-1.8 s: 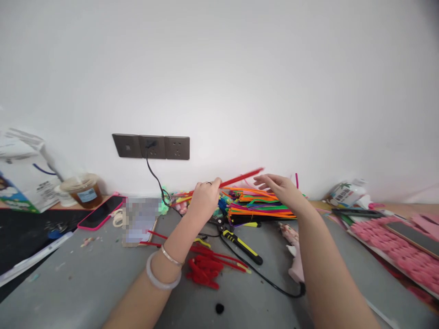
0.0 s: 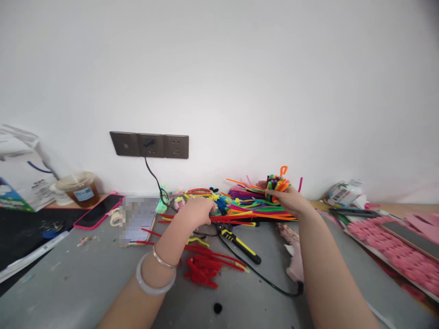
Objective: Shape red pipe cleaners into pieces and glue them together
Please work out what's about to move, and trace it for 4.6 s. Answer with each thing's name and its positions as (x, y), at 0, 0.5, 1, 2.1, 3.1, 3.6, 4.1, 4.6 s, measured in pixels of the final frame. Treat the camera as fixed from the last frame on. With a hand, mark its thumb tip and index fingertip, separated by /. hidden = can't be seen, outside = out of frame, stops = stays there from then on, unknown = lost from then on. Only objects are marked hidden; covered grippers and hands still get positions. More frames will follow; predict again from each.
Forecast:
bundle of multicolored pipe cleaners: (276, 186) (276, 188) (265, 197) (277, 189) (277, 189) (276, 189) (274, 189) (265, 191)
left hand: (207, 223)/(213, 215) (207, 221)/(213, 214) (204, 220)/(212, 212) (215, 209)/(221, 206) (268, 195)/(269, 194) (262, 195)/(266, 198) (248, 187)/(248, 188) (251, 191)/(251, 190)
right hand: (262, 188)/(259, 184) (261, 191)/(259, 187) (250, 202)/(241, 192) (262, 196)/(258, 189) (263, 196)/(262, 193) (262, 197)/(261, 193) (260, 195)/(257, 188) (255, 199)/(254, 194)

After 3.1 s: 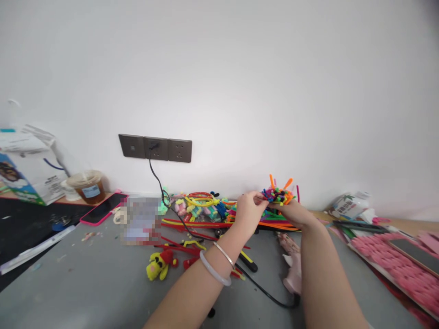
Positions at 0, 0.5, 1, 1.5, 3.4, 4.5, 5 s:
bundle of multicolored pipe cleaners: (278, 196) (276, 197) (273, 196) (265, 198) (267, 196) (256, 195) (263, 209)
small bunch of red pipe cleaners: hidden hidden (257, 198) (254, 197) (205, 196) (197, 193) (209, 153)
left hand: (268, 203)/(269, 201) (262, 202)/(266, 205) (248, 193)/(248, 194) (251, 198)/(251, 196) (214, 197)/(210, 192) (210, 191)/(208, 186) (208, 163)/(208, 163)
right hand: (263, 203)/(262, 200) (262, 204)/(261, 200) (260, 202)/(258, 195) (255, 206)/(254, 200) (254, 201)/(254, 195) (250, 202)/(251, 192) (252, 200)/(253, 189)

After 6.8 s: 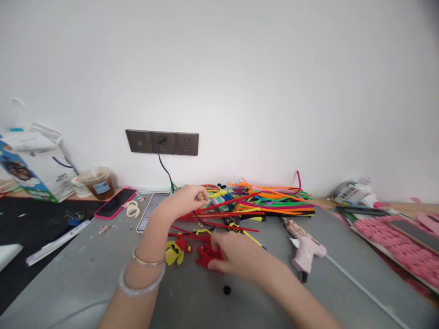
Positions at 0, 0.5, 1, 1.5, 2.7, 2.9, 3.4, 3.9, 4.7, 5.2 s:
single red pipe cleaner: (213, 232) (222, 238) (220, 236) (206, 181) (264, 220) (266, 223) (268, 219) (264, 216) (250, 222) (250, 216)
left hand: (208, 203)/(208, 203) (212, 218)/(214, 222) (198, 233)/(202, 231) (208, 205)/(207, 221) (213, 234)/(212, 235) (217, 230)/(218, 233) (217, 224)/(218, 215) (217, 218)/(214, 218) (220, 225)/(215, 227) (219, 219)/(217, 210)
right hand: (213, 266)/(216, 255) (222, 247)/(225, 248) (231, 236)/(230, 239) (248, 209)/(237, 198) (229, 216)/(229, 217) (222, 221)/(224, 222) (226, 217)/(226, 219) (225, 221)/(225, 221) (229, 235)/(229, 238) (233, 221)/(234, 224)

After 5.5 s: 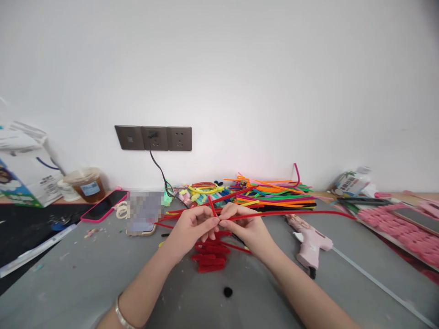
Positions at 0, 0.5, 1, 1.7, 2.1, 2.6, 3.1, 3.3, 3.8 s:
single red pipe cleaner: (261, 215) (243, 190) (245, 192) (242, 195) (248, 206) (256, 216) (259, 226) (259, 230) (241, 216)
left hand: (222, 217)/(216, 227) (230, 241)/(222, 250) (230, 234)/(224, 238) (218, 222)/(220, 230) (212, 210)/(212, 211) (222, 214)/(220, 210) (217, 212)/(214, 209) (218, 214)/(213, 215) (241, 240)/(221, 236)
right hand: (219, 221)/(222, 221) (228, 219)/(228, 219) (226, 214)/(229, 214) (227, 208)/(227, 202) (228, 206)/(231, 209) (224, 212)/(227, 217) (219, 219)/(220, 221) (218, 224)/(223, 225) (236, 229)/(235, 231)

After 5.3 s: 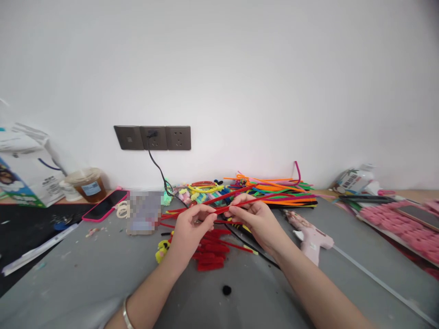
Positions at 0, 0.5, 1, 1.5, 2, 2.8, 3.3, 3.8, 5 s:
single red pipe cleaner: (240, 205) (238, 238) (238, 226) (232, 218) (231, 215) (227, 216) (223, 224) (223, 223) (224, 216)
left hand: (218, 216)/(215, 213) (216, 212)/(216, 213) (214, 210)/(212, 211) (230, 230)/(219, 228) (226, 224)/(221, 227) (223, 223)/(221, 222) (216, 210)/(216, 213) (220, 214)/(218, 212) (220, 218)/(216, 220)
right hand: (228, 205)/(235, 206) (226, 226)/(213, 226) (223, 218)/(220, 223) (231, 219)/(230, 219) (231, 213)/(234, 212) (223, 215)/(224, 218) (225, 221)/(218, 222) (225, 221)/(220, 223) (223, 213)/(223, 216)

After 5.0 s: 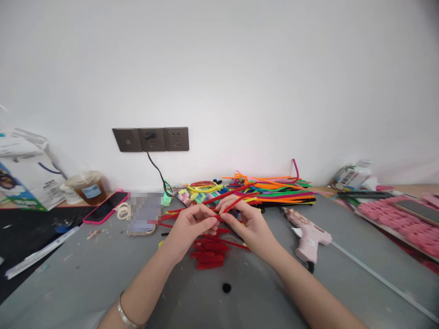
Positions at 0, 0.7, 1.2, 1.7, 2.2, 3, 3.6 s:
single red pipe cleaner: (222, 215) (227, 227) (227, 224) (223, 227) (218, 226) (210, 214) (209, 210)
left hand: (219, 217)/(215, 219) (230, 248)/(223, 246) (229, 241)/(224, 241) (226, 229)/(221, 233) (219, 217)/(215, 222) (207, 204)/(202, 207) (214, 209)/(211, 209)
right hand: (222, 212)/(222, 215) (224, 236)/(223, 240) (223, 225)/(223, 231) (225, 220)/(226, 225) (222, 220)/(218, 225) (215, 214)/(212, 216) (214, 215)/(216, 220)

